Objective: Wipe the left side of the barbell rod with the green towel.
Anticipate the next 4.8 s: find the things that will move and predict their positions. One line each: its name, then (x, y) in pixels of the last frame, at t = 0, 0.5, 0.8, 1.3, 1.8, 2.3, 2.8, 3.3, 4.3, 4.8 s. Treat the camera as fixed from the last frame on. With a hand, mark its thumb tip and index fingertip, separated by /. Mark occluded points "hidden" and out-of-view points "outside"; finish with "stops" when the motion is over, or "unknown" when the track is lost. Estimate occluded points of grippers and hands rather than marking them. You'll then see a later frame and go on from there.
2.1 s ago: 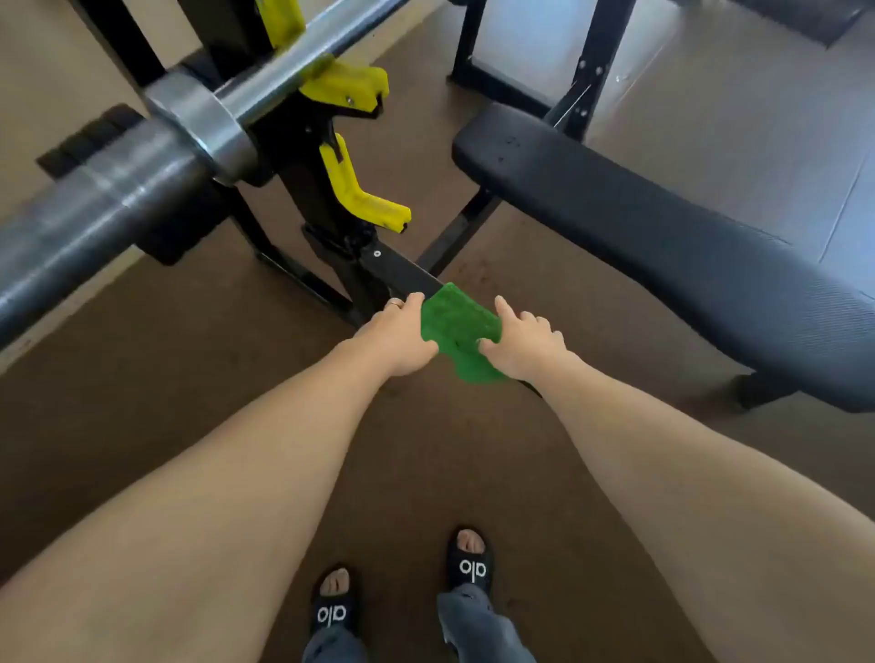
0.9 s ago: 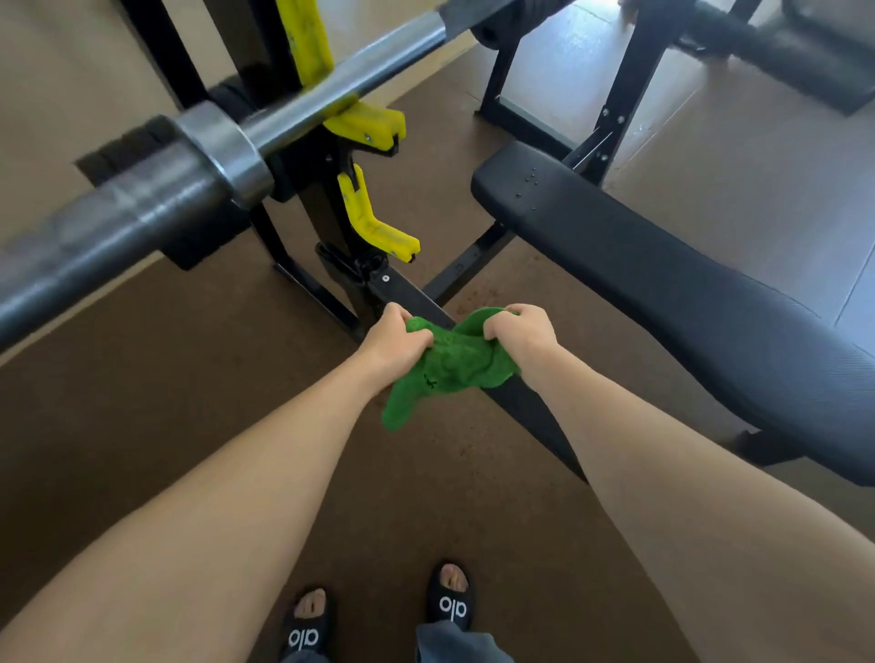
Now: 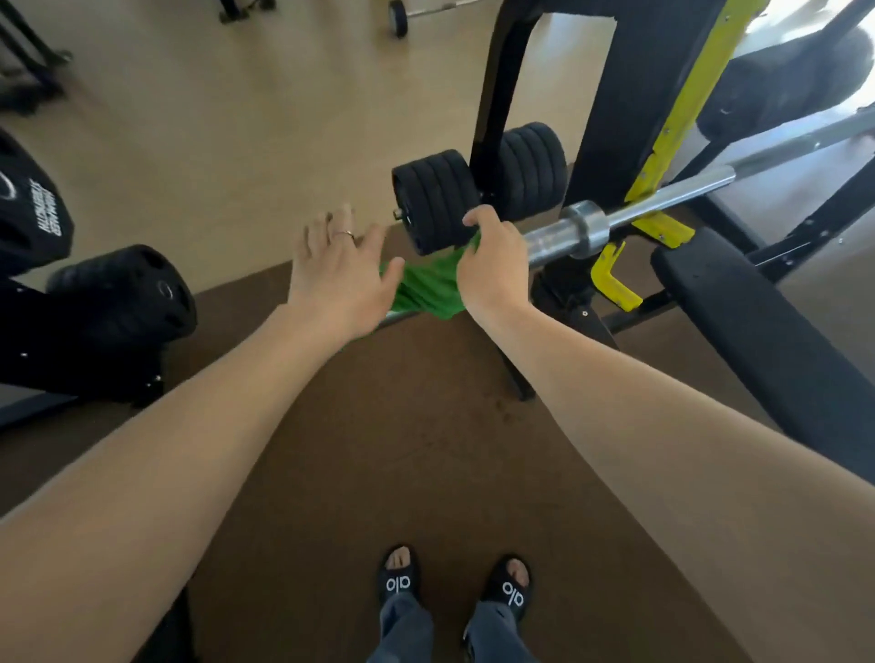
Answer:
green towel: (432, 286) (434, 279) (403, 294) (480, 273) (410, 291) (364, 310) (346, 320) (455, 283) (396, 290) (474, 270)
left hand: (395, 257)/(377, 226) (380, 300)/(372, 289) (343, 295)/(330, 303) (474, 258)/(455, 257) (406, 292)/(386, 295) (358, 326)/(326, 311) (293, 285)/(298, 298) (339, 275)/(341, 305) (293, 259)/(319, 267) (301, 266)/(321, 273)
right hand: (480, 246)/(469, 219) (403, 271)/(413, 276) (364, 292)/(372, 297) (496, 244)/(490, 243) (424, 267)/(425, 273) (383, 297)/(379, 282) (318, 316)/(328, 310) (475, 254)/(475, 252) (374, 298)/(380, 288) (484, 243)/(521, 237)

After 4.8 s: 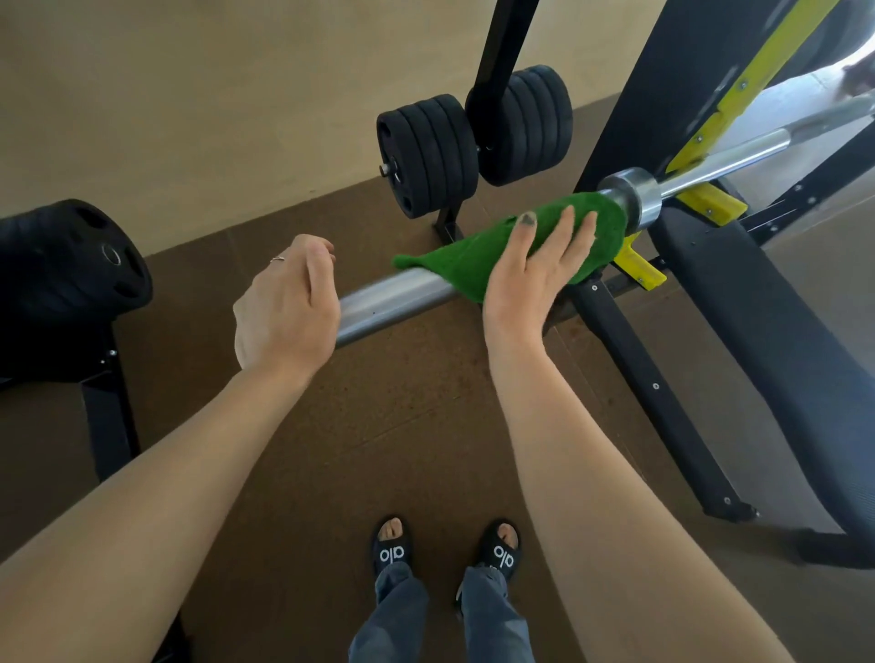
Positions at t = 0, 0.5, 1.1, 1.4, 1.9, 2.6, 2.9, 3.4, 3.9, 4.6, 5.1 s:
green towel: (513, 249) (450, 264) (497, 246) (390, 288) (415, 289) (519, 254) (577, 235) (624, 206) (670, 215) (721, 186) (771, 142)
left hand: (305, 244)/(326, 250) (321, 247)/(339, 257) (291, 235)/(327, 232) (291, 231)/(330, 223) (283, 194)/(329, 190) (499, 169)/(505, 194) (574, 145)/(569, 175) (622, 134)/(610, 161) (689, 135)/(644, 172) (765, 137)/(735, 137) (759, 145)/(751, 108)
right hand: (531, 217)/(570, 209) (476, 230)/(466, 275) (543, 216)/(514, 244) (360, 275)/(427, 308) (421, 256)/(474, 242) (531, 239)/(541, 215) (602, 205)/(608, 188) (654, 156)/(627, 167) (708, 193)/(704, 169) (752, 130)/(736, 153) (812, 101)/(794, 127)

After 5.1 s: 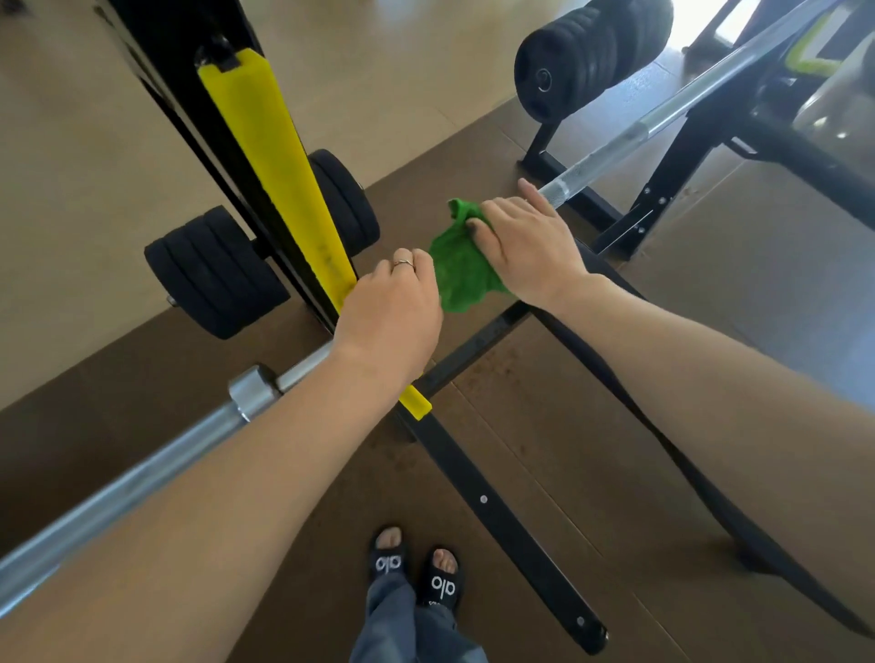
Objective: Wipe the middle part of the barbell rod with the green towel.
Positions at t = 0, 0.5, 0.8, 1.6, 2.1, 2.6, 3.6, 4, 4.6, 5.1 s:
green towel: (465, 260) (445, 264) (505, 249) (544, 219) (497, 270) (555, 224) (508, 235) (573, 196) (496, 252) (601, 166)
left hand: (427, 284)/(408, 242) (439, 287)/(419, 269) (455, 272)/(418, 286) (443, 256)/(421, 288) stops
right hand: (478, 217)/(490, 234) (444, 234)/(449, 247) (493, 192)/(510, 212) (528, 162)/(544, 191) (443, 218)/(480, 242) (500, 176)/(533, 195) (459, 223)/(484, 244) (553, 143)/(577, 166) (447, 229)/(456, 242) (586, 123)/(599, 156)

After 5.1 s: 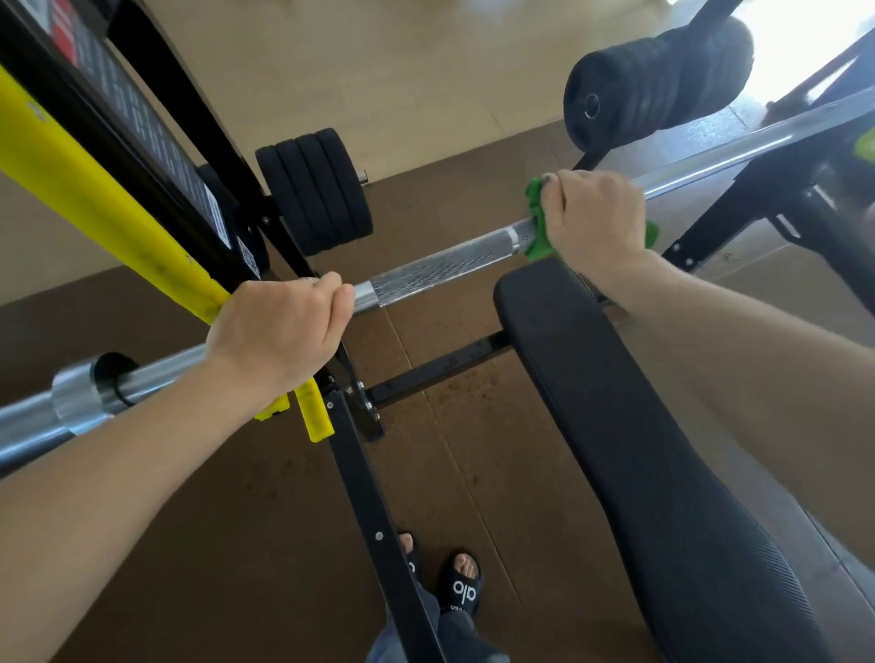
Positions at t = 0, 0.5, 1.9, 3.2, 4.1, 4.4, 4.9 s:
green towel: (567, 221) (415, 286) (619, 204) (699, 174) (631, 216) (604, 207) (570, 240)
left hand: (347, 284)/(320, 311) (337, 288)/(311, 310) (530, 187)/(512, 224) (530, 192)/(516, 231) (523, 193)/(502, 241) (514, 191)/(507, 228) (441, 112)/(463, 142)
right hand: (559, 171)/(569, 210) (358, 237)/(407, 273) (582, 169)/(589, 191) (701, 115)/(701, 153) (606, 167)/(606, 182) (578, 183)/(596, 201) (528, 219)/(545, 223)

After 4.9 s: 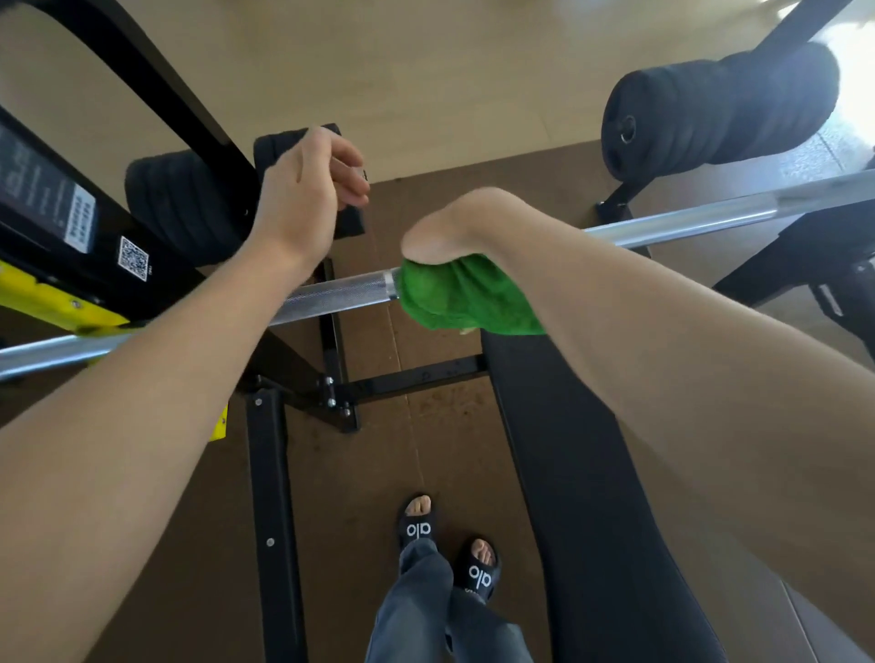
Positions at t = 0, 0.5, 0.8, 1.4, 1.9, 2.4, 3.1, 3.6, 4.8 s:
green towel: (468, 294) (413, 281) (607, 242) (750, 222) (598, 262) (709, 228) (786, 217) (776, 214) (818, 211)
left hand: (317, 141)/(360, 171) (372, 136)/(408, 177) (512, 195)/(488, 242) (514, 216)/(477, 258) (509, 219)/(476, 259) (639, 168)/(610, 196) (658, 160)/(606, 221) (651, 161)/(604, 229) (771, 157)/(707, 219)
right hand: (428, 263)/(437, 272) (360, 252)/(400, 282) (619, 182)/(630, 228) (766, 159)/(770, 187) (570, 203)/(594, 230) (682, 187)/(691, 221) (763, 157)/(776, 201) (802, 141)/(807, 193) (825, 144)/(835, 192)

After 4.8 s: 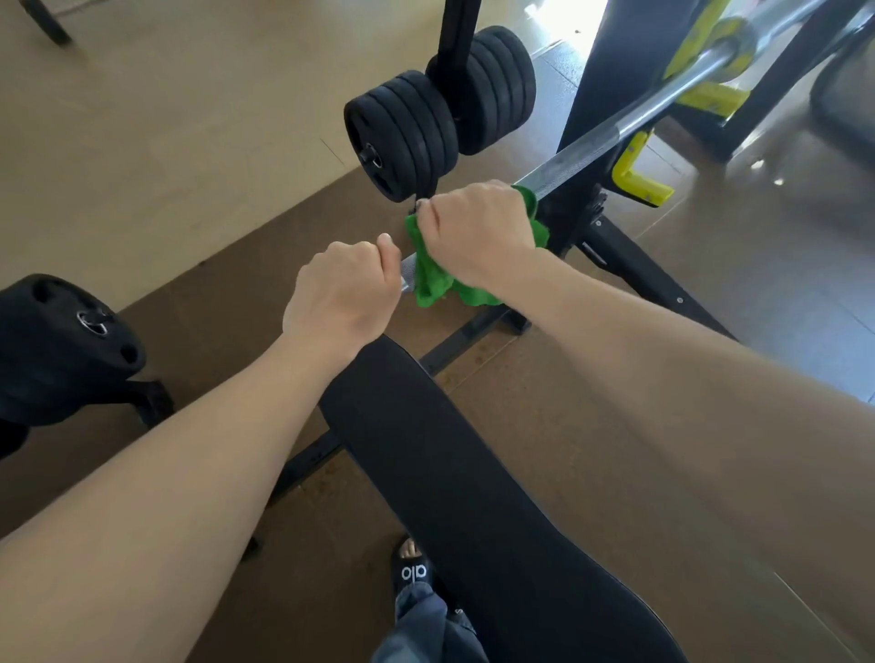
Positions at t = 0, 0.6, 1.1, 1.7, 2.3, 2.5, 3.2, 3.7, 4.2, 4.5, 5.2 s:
green towel: (458, 257) (446, 265) (466, 275) (441, 254) (513, 211) (488, 230) (492, 226) (445, 261) (561, 186) (514, 220) (550, 197)
left hand: (380, 231)/(376, 294) (364, 222)/(364, 283) (358, 230)/(367, 290) (365, 222)/(370, 285) (376, 233)/(373, 287) (386, 233)/(378, 289) (390, 232)/(377, 282) (395, 211)/(391, 260) (466, 173)/(454, 226) (460, 169)/(450, 227) (451, 181)/(437, 229)
right hand: (429, 196)/(461, 236) (394, 221)/(432, 250) (409, 214)/(446, 230) (453, 188)/(463, 227) (523, 127)/(532, 167) (503, 147)/(505, 192) (503, 145)/(509, 188) (432, 188)/(457, 230) (567, 102)/(574, 143) (489, 153)/(513, 186) (515, 168)/(532, 180)

